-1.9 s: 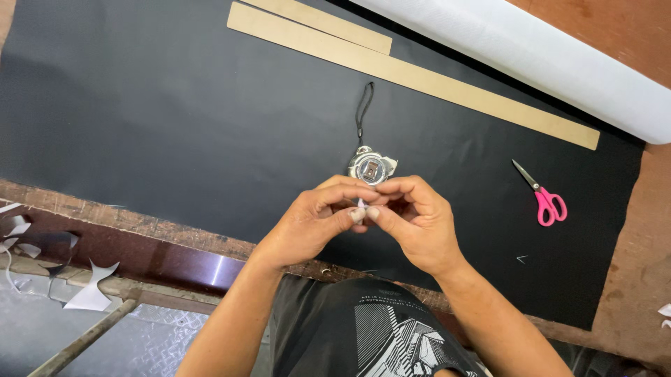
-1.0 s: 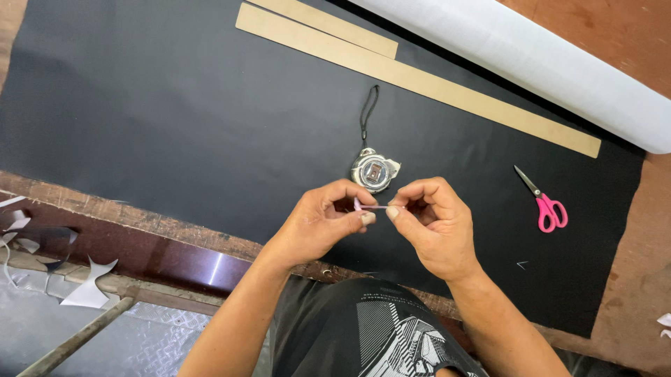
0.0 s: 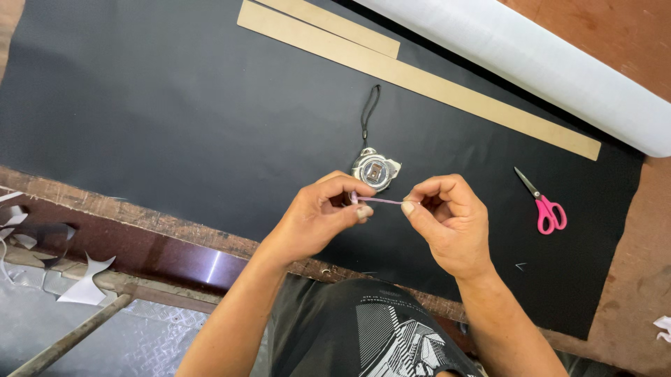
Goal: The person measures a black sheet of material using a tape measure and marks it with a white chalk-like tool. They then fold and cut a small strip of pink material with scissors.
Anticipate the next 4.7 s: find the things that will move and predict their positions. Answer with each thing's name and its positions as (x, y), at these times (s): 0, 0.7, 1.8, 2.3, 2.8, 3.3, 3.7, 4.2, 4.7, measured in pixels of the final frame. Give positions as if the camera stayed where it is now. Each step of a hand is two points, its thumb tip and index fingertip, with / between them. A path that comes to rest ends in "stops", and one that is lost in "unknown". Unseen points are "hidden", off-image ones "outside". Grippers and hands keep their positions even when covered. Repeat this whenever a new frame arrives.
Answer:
small white marking chalk: (354, 198) (354, 191) (346, 188) (335, 181) (311, 200) (349, 240) (446, 246) (465, 258) (484, 285)
thin pink strip: (381, 200) (386, 197) (390, 193) (386, 187) (371, 195) (410, 223) (510, 245) (523, 258) (489, 283)
left hand: (361, 208)/(370, 192) (358, 199)/(367, 180) (350, 197)/(361, 175) (340, 190)/(351, 172) (315, 205)/(324, 187) (361, 243)/(362, 226) (451, 254)/(454, 238) (473, 267)/(475, 249) (489, 295)/(493, 277)
right hand: (407, 206)/(417, 192) (416, 209)/(428, 197) (429, 204)/(443, 192) (434, 199)/(449, 186) (425, 185)/(440, 183) (472, 212)/(486, 202) (563, 245)/(584, 239) (574, 262)/(592, 255) (500, 301)/(494, 244)

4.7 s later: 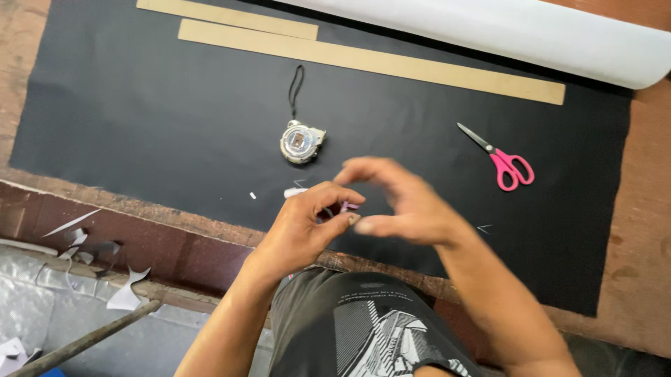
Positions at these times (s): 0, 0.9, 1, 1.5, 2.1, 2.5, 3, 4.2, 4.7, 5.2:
small white marking chalk: (345, 208) (313, 190) (302, 177) (253, 187) (230, 293) (170, 369) outside outside outside outside
thin pink strip: (350, 206) (341, 195) (328, 186) (262, 210) (216, 327) outside outside outside outside outside
left hand: (350, 218)/(356, 201) (314, 194)/(322, 183) (301, 183)/(311, 173) (242, 190)/(254, 193) (221, 293)/(235, 302) (165, 368)/outside outside outside outside outside
right hand: (367, 225)/(357, 170) (327, 194)/(329, 190) (316, 186)/(319, 182) (250, 203)/(254, 201) (201, 328)/(211, 326) outside outside outside outside outside

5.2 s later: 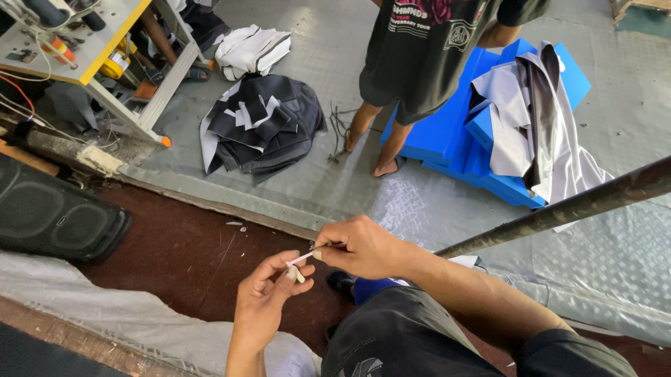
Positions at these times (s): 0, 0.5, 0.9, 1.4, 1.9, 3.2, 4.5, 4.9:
small white marking chalk: (296, 272) (294, 263) (302, 266) (316, 273) (279, 284) (280, 282) (278, 279) (284, 283)
thin pink strip: (303, 258) (305, 251) (312, 248) (325, 262) (290, 277) (286, 271) (289, 268) (291, 265)
left hand: (293, 270)/(297, 255) (299, 263)/(296, 250) (298, 265)/(300, 248) (316, 277)/(313, 263) (287, 289)/(286, 269) (284, 288)/(285, 266) (292, 283)/(286, 267) (287, 289)/(283, 264)
right hand: (320, 255)/(320, 252) (325, 249)/(326, 246) (332, 243)/(334, 239) (331, 299)/(295, 242) (293, 286)/(283, 274) (297, 270)/(296, 270) (305, 267)/(307, 265) (306, 261)/(309, 260)

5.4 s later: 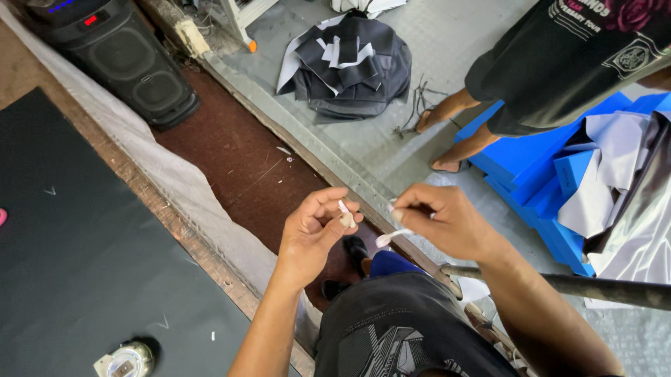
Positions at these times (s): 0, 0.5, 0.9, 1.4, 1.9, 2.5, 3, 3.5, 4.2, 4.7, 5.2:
small white marking chalk: (345, 212) (308, 234) (194, 285) (153, 321) (120, 319) (65, 291) (46, 308) (23, 319) (30, 312) (36, 308) (46, 308)
pink-handled scissors: (2, 217) (2, 217) (2, 217) (2, 217) (2, 217) outside (11, 226) (16, 255) (9, 262) (12, 262) (25, 261)
left hand: (348, 218)/(346, 193) (306, 236)/(306, 230) (196, 288)/(195, 277) (160, 323)/(147, 331) (128, 321)/(121, 321) (62, 297)/(63, 298) (45, 312)/(47, 311) (23, 327)/(24, 322) (30, 318)/(34, 314) (38, 314)/(39, 310) (49, 312)/(49, 310)
right hand: (399, 217)/(396, 211) (314, 253)/(303, 224) (203, 280)/(198, 277) (156, 318)/(152, 318) (117, 313)/(122, 313) outside (18, 203)/(16, 208) (14, 228)/outside (8, 233)/outside (15, 234)/outside (30, 235)/(13, 246)

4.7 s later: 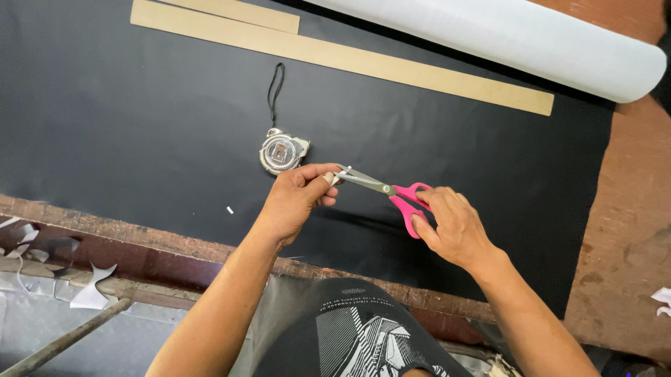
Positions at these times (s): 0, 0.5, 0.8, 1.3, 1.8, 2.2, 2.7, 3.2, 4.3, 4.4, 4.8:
small white marking chalk: (341, 175) (340, 174) (332, 182) (347, 219) (362, 228) (403, 227) (415, 232) (402, 239) hidden hidden hidden
pink-handled scissors: (397, 195) (396, 193) (437, 157) (449, 138) stops
silver tape measure: (282, 152) (282, 152) (282, 152) (282, 152) (282, 152) (293, 149) (291, 194) (260, 240) (259, 238) (286, 222) (339, 97)
left hand: (331, 176)/(342, 171) (330, 175)/(340, 169) (328, 186)/(335, 172) (350, 222)/(351, 217) (362, 228)/(361, 228) (307, 173)/(301, 128) (310, 206)/(287, 173) (268, 240)/(258, 226) (277, 247)/(262, 230) (304, 229)/(284, 201) (347, 123)/(346, 77)
right hand: (414, 219)/(421, 195) (412, 214)/(418, 198) (442, 179)/(452, 168) (427, 175)/(430, 164) (364, 234)/(357, 215) (388, 224)/(391, 224) (401, 228)/(405, 229) (388, 237)/(392, 234) (368, 258)/(370, 255) (378, 247)/(379, 247) (410, 226)/(415, 225)

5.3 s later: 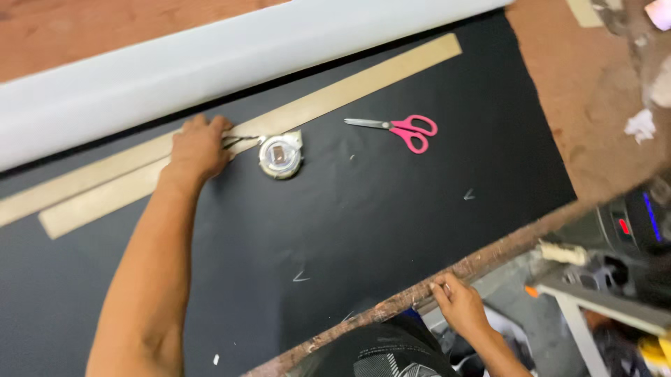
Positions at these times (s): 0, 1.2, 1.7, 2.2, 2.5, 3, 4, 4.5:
small white marking chalk: hidden (451, 279) (563, 203) (570, 187) (574, 178) (580, 164) (585, 166) (580, 173)
long cardboard strip: (267, 126) (277, 177) (424, 242) (416, 242) (420, 243) (422, 244) (411, 240) (404, 244)
left hand: (228, 150)/(224, 123) (217, 183)/(208, 190) (365, 260)/(359, 251) (246, 327)/(205, 339) (226, 342)/(219, 346) (223, 323)/(218, 334) (226, 336)/(212, 330) (228, 338)/(210, 339)
right hand: (430, 280)/(436, 278) (436, 272)/(438, 271) (543, 195)/(553, 190) (541, 161)/(561, 151) (548, 157)/(566, 150) (556, 164)/(568, 159) (564, 169)/(568, 160) (555, 172)/(565, 163)

